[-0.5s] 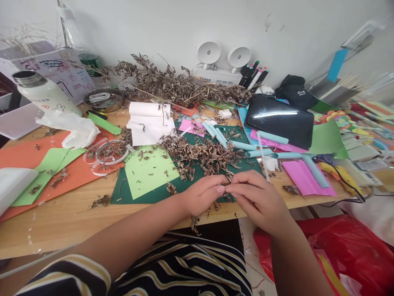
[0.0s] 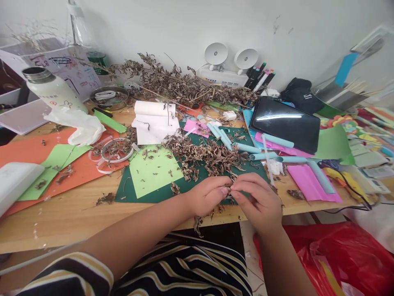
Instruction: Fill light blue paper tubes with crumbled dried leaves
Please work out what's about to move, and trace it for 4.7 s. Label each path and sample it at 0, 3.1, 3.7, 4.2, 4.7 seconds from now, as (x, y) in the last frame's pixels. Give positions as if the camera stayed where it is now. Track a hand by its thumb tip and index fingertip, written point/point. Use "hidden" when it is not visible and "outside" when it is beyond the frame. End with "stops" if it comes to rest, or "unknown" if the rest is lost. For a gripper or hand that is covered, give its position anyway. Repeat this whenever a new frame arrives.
small dried leaf clump: (198, 224) (198, 224) (198, 224) (198, 224) (212, 223)
left hand: (228, 189)/(227, 197) (238, 205)/(229, 207) (232, 194)/(226, 202) (240, 191)/(227, 201) (234, 183)/(226, 197)

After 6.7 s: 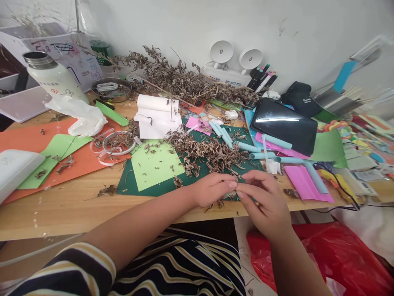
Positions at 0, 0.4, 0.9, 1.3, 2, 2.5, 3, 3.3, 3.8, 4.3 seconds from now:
small dried leaf clump: (240, 191) (235, 186) (227, 189) hidden hidden hidden hidden hidden hidden hidden
left hand: (238, 185)/(224, 193) (234, 184)/(224, 191) (233, 175)/(233, 192) (236, 186)/(233, 197) (247, 216)/(233, 204) (243, 201)/(230, 203) (243, 199)/(233, 200) (241, 198)/(230, 201) (242, 188)/(230, 197) (237, 192)/(227, 197)
right hand: (241, 191)/(233, 187) (236, 191)/(235, 189) (232, 196)/(230, 187) (232, 196)/(224, 189) (235, 193)/(229, 191) (256, 204)/(251, 190) (236, 201)/(233, 191) (230, 203)/(231, 194) (241, 201)/(244, 188) (235, 196)/(236, 194)

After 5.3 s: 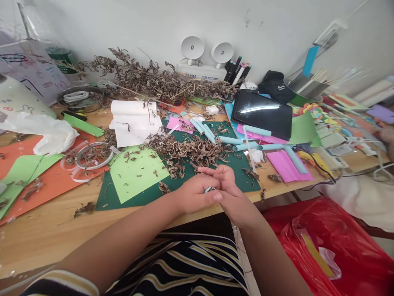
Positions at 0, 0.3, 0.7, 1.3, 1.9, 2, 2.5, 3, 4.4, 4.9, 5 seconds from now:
dried leaf sprig: (251, 173) (251, 173) (251, 174) (238, 175) (212, 179) (211, 181) (215, 180) (217, 182) (214, 185) (209, 187) hidden
left hand: (223, 196)/(209, 199) (219, 187)/(209, 199) (216, 189)/(217, 189) (207, 181)/(215, 185) (203, 176)/(217, 182) (205, 178)/(218, 183) (220, 182)/(218, 185) (218, 184)/(218, 179) (215, 179)/(217, 186) (206, 175)/(220, 184) (212, 175)/(221, 181)
right hand: (208, 190)/(212, 174) (234, 192)/(229, 170) (255, 175)/(254, 172) (239, 176)/(240, 171) (216, 185)/(213, 183) (218, 188)/(211, 185) (220, 189)/(212, 184) (225, 189)/(223, 187) (220, 188)/(216, 185) (212, 191)/(211, 185) (215, 188)/(211, 185)

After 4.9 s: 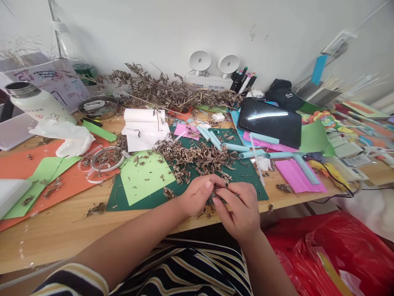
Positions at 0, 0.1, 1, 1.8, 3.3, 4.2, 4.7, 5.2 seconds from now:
light blue paper tube: (212, 198) hidden hidden hidden hidden (216, 194) (212, 190) (220, 195)
dried leaf sprig: (214, 193) hidden hidden (219, 182) hidden (218, 192) hidden hidden
left hand: (212, 181)/(226, 191) (217, 182)/(226, 188) (220, 184)/(222, 167) (220, 190)/(228, 173) (222, 195)/(231, 185) (232, 219)/(227, 178) (221, 204)/(228, 171) (225, 188)/(226, 168)
right hand: (217, 197)/(216, 191) (220, 195)/(216, 191) (219, 196)/(213, 194) (219, 198)/(223, 200) (230, 205)/(218, 190) (234, 214)/(225, 184) (219, 223)/(214, 198) (233, 227)/(222, 191)

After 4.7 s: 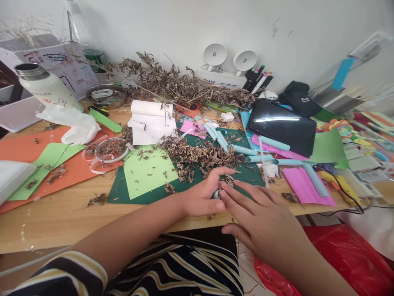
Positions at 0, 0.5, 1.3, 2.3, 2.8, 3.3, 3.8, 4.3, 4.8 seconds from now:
light blue paper tube: (218, 194) (225, 200) (227, 196) (220, 201) (224, 201) (224, 201) stops
translucent white stick: (263, 162) (263, 162) (264, 163) (307, 200) (319, 223) (287, 206) (322, 216) (305, 197) (315, 197)
left hand: (227, 212)/(235, 176) (232, 194)/(233, 172) (231, 193)/(234, 200) (224, 188)/(229, 195) (226, 188)/(228, 200) (224, 187)/(235, 190) (227, 189)/(231, 196) (217, 186)/(231, 191) (218, 183)/(232, 196)
right hand: (221, 229)/(218, 202) (236, 236)/(228, 197) (259, 163)/(262, 163) (311, 207)/(263, 213) (383, 238)/(289, 228) (275, 211)/(244, 217) (387, 218)/(307, 222) (294, 209)/(252, 214) (340, 197)/(280, 206)

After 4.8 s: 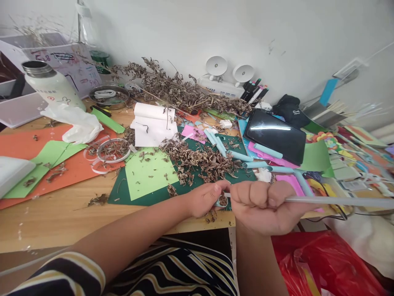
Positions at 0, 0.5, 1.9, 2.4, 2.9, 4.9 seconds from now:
translucent white stick: (308, 200) (290, 207) (281, 203) (302, 198) hidden hidden
left hand: (220, 186)/(231, 199) (221, 187)/(233, 196) (227, 187)/(224, 205) (233, 197)/(228, 206) (227, 202)/(225, 206) (226, 189)/(225, 202)
right hand: (328, 200)/(277, 207) (299, 209)/(258, 216) (290, 209)/(256, 216) (328, 205)/(281, 214) unknown

